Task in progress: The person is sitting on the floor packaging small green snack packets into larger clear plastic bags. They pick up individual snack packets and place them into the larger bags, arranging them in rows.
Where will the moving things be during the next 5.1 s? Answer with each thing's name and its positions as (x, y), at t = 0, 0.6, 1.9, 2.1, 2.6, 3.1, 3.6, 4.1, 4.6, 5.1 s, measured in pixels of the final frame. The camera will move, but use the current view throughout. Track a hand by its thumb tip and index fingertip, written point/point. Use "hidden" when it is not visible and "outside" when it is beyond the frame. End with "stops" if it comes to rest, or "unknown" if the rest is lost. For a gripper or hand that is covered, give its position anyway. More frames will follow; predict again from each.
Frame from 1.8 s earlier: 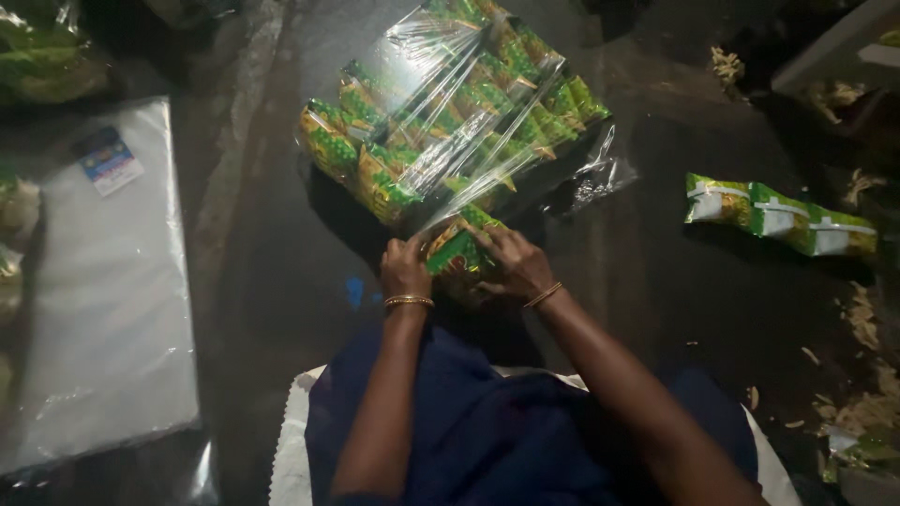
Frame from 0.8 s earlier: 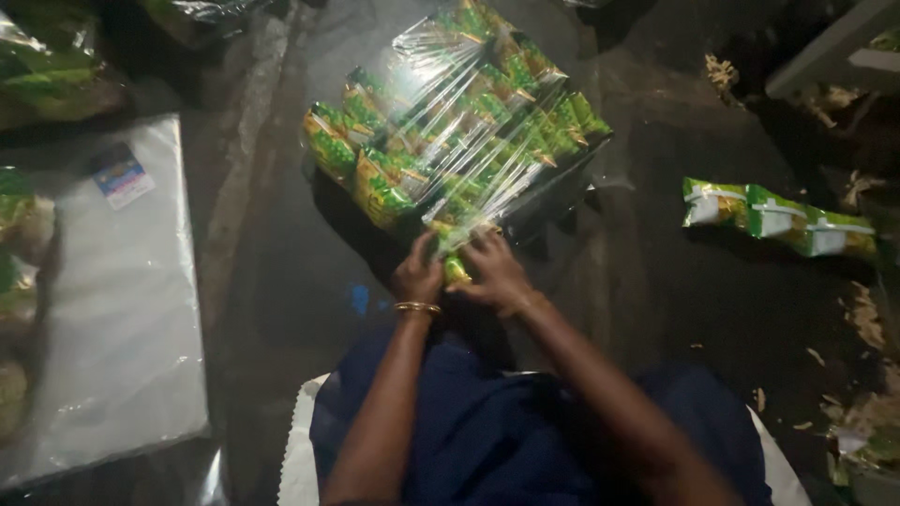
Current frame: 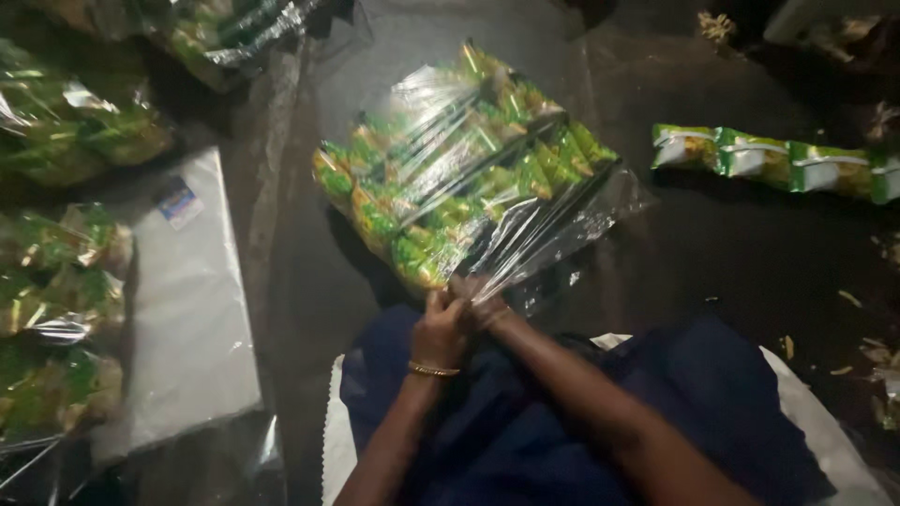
clear plastic bag filled with green snack packets: (461, 171) (558, 319) outside (220, 292) stops
folded strip of green snack packets: (499, 204) (571, 289) hidden hidden hidden hidden hidden hidden hidden hidden
large clear plastic bag: (211, 461) (211, 461) (211, 461) (211, 461) (284, 433) (496, 336) (635, 323) (705, 346) (798, 382) (859, 356)
left hand: (464, 315)/(465, 302) (489, 371)/(490, 360) (91, 284)/(3, 270) (214, 407)/(139, 405) (348, 364)/(349, 353) (558, 378)/(545, 350) (460, 330)/(436, 310) (536, 335)/(511, 324) (624, 326)/(591, 305) (598, 338)/(582, 300)
right hand: (448, 313)/(460, 298) (680, 280)/(733, 235) (542, 323)/(538, 295) (509, 322)/(505, 289) (553, 283)/(564, 239) (605, 290)/(603, 266) (792, 308)/(796, 284) (859, 315)/(860, 295) outside outside

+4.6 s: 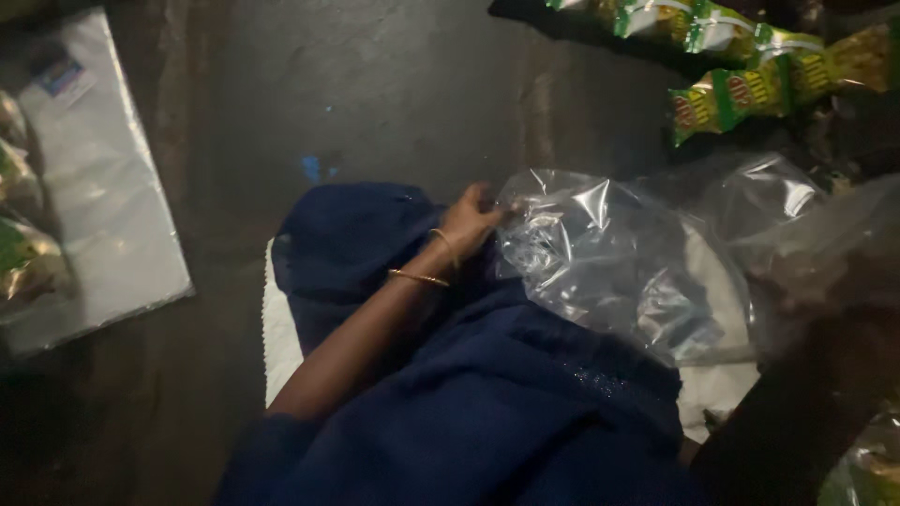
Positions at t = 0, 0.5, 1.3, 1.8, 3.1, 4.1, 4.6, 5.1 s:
large clear plastic bag: (668, 260) (733, 233) (690, 295) (698, 318) (810, 308) (526, 131) (507, 107) (492, 89)
long strip of green snack packets: (766, 59) (766, 59) (766, 59) (766, 59) (766, 59) outside (703, 42) (681, 39)
left hand: (511, 210)/(484, 187) (488, 223)/(476, 182) (598, 326)/(613, 264) (588, 296)/(594, 273) (769, 486)/outside (485, 128)/(498, 119) (473, 87)/(484, 56) (467, 64)/(470, 25)
right hand: (765, 274)/(768, 255) (777, 285)/(780, 267) (617, 316)/(610, 305) (694, 307)/(697, 291) (575, 159)/(585, 123) (652, 8)/outside (565, 23)/(596, 14) (541, 68)/(529, 61)

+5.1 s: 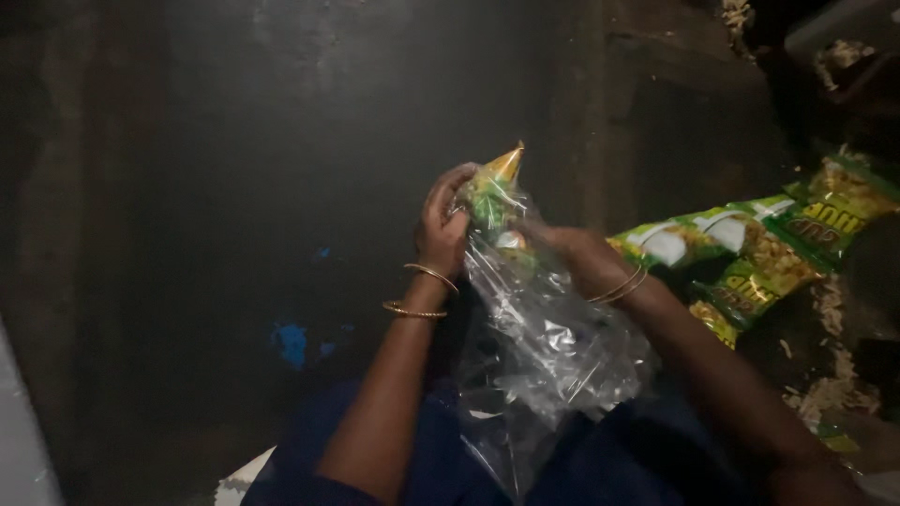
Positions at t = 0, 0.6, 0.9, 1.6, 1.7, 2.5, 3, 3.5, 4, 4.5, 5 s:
large clear plastic bag: (548, 323) (563, 281) (590, 245) (545, 221) (577, 244) (522, 237) (511, 249) (500, 246) (506, 217) (511, 223) (520, 219)
long strip of green snack packets: (696, 236) (799, 248) (718, 289) (678, 291) (670, 292) (652, 301) (648, 304) (643, 299) (635, 281) (629, 286) (603, 222)
left hand: (458, 214)/(467, 169) (450, 215)/(434, 145) (523, 227)/(543, 165) (438, 192)/(430, 172) (462, 204)/(449, 186) (446, 240)/(438, 175) (392, 222)/(385, 185) (439, 228)/(438, 186) (417, 218)/(429, 214) (436, 216)/(443, 190) (442, 201)/(450, 187)
right hand: (548, 235)/(525, 215) (634, 273)/(628, 207) (698, 343)/(707, 255) (533, 155)/(538, 136) (521, 142)/(527, 120) (491, 164)/(513, 117) (487, 169)/(517, 122) (493, 156)/(546, 129) (487, 111)/(525, 57) (556, 316)/(584, 255) (510, 193)/(515, 199)

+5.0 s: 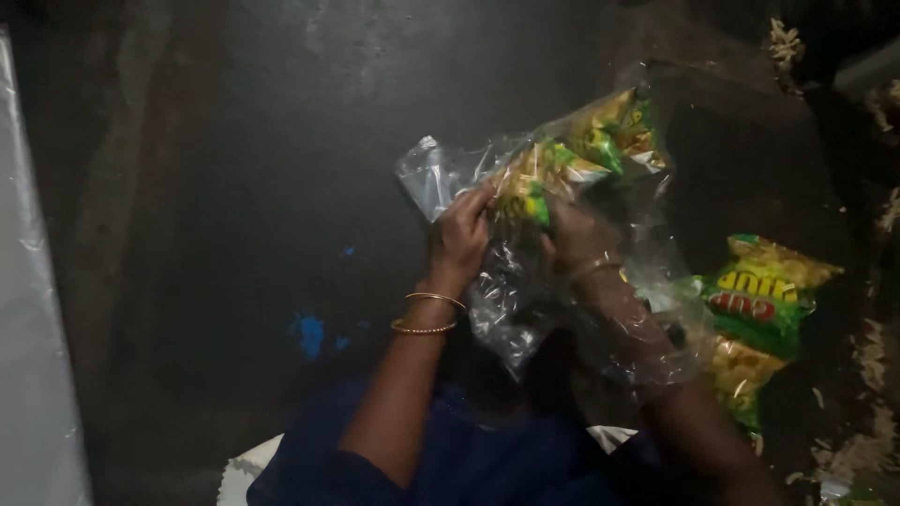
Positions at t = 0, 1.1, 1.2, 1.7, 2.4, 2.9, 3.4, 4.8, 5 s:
large clear plastic bag: (555, 232) (577, 237) (592, 234) (568, 221) (555, 226) (538, 201) (538, 179) (557, 166) (552, 148)
long strip of green snack packets: (640, 239) (607, 241) (634, 248) (629, 237) (587, 229) (559, 202) (571, 159) (523, 126) (516, 115)
left hand: (483, 208)/(491, 196) (487, 221)/(491, 209) (486, 219)/(488, 207) (479, 214)/(481, 206) (477, 208)/(481, 197) (461, 181)/(477, 168) (435, 199)/(440, 174) (448, 180)/(472, 172) (437, 185)/(415, 147)
right hand: (546, 206)/(550, 212) (716, 370)/(716, 348) (764, 345)/(756, 328) (699, 328)/(703, 265) (545, 276)/(526, 232) (524, 260)/(501, 211) (559, 188)/(511, 174) (504, 221)/(479, 187) (519, 216)/(490, 171)

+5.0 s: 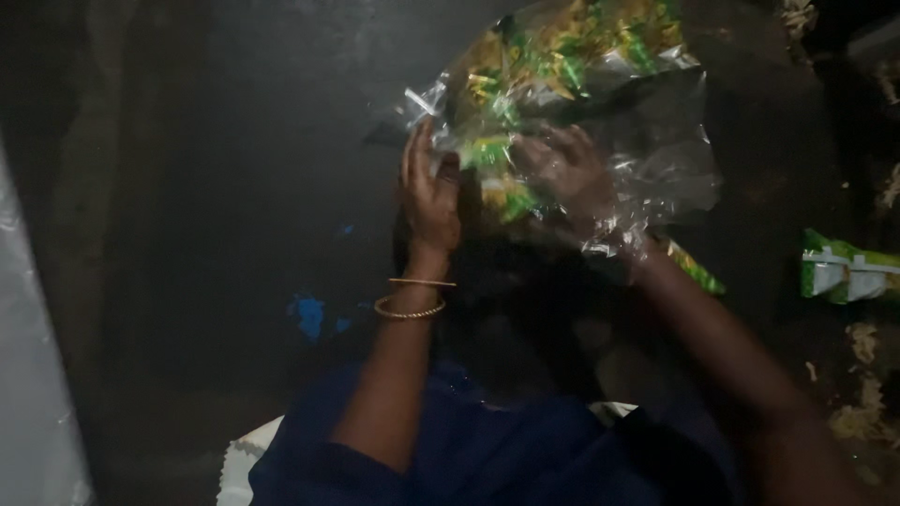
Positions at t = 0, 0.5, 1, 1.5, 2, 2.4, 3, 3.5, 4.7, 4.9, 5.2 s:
large clear plastic bag: (577, 126) (574, 118) (583, 115) (586, 119) (570, 116) (582, 123) (599, 135) (620, 138) (620, 160) (613, 154) (601, 145)
long strip of green snack packets: (541, 91) (560, 76) (569, 59) (563, 50) (537, 53) (537, 50) (519, 76) (536, 69) (597, 59) (595, 47) (578, 36)
left hand: (456, 161)/(435, 121) (428, 168)/(430, 155) (469, 177)/(435, 124) (475, 165)/(480, 159) (448, 171)/(460, 162) (464, 166)/(468, 148) (459, 165)/(463, 141) (461, 156)/(467, 118) (575, 256)/(586, 257) (586, 271)/(598, 268) (567, 276)/(580, 275)
right hand: (538, 198)/(510, 150) (496, 169)/(517, 119) (491, 162)/(502, 125) (494, 171)/(506, 130) (482, 154)/(497, 107) (511, 166)/(529, 112) (593, 246)/(566, 201) (530, 164)/(509, 133) (491, 137)/(477, 109) (482, 142)/(514, 83) (450, 123)/(487, 49)

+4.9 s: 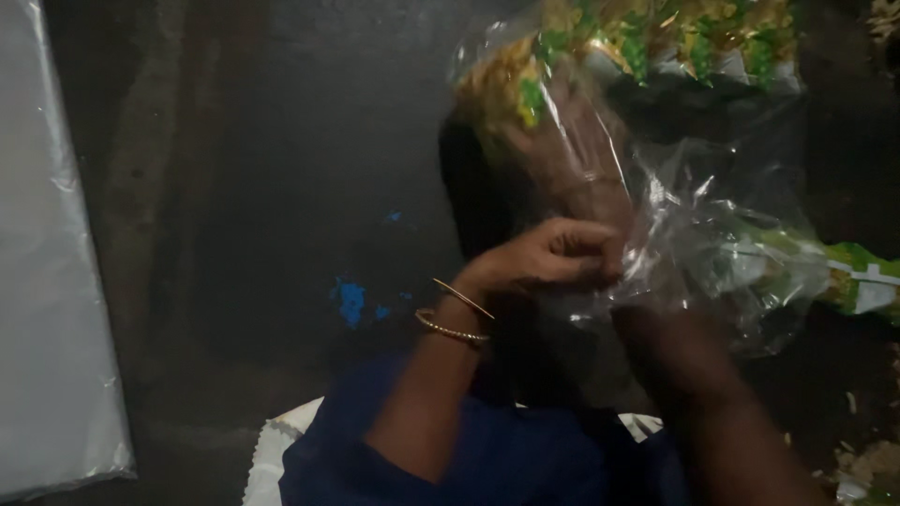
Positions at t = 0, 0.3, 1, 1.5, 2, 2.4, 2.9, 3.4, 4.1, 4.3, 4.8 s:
large clear plastic bag: (640, 155) (631, 143) (618, 121) (598, 145) (536, 146) (578, 199) (528, 213) (514, 195) (473, 146) (462, 137) (450, 129)
long strip of green snack packets: (626, 45) (610, 33) (591, 9) (584, 42) (537, 56) (576, 93) (504, 125) (483, 111) (430, 38) (416, 37) (416, 37)
long strip of green snack packets: (816, 270) (816, 270) (816, 270) (816, 270) (816, 270) (816, 270) (816, 270) (816, 270) (819, 281) (804, 288) (788, 269)
left hand: (607, 273)/(619, 270) (591, 275)/(603, 275) (598, 283)/(604, 285) (615, 279)/(617, 270) (611, 213)/(605, 166) (643, 330)/(651, 329) (681, 331)/(674, 321) (637, 242)/(648, 218) (626, 226)/(622, 208) (623, 213)/(609, 178) (632, 207)/(639, 186)
right hand: (503, 137)/(539, 79) (472, 117)/(516, 41) (462, 103)/(495, 48) (491, 201)/(509, 162) (572, 150)/(643, 113) (638, 128)/(714, 119) (579, 140)/(633, 112) (574, 156)/(585, 118) (668, 240)/(679, 209) (634, 263)/(661, 215) (700, 239)/(688, 219)

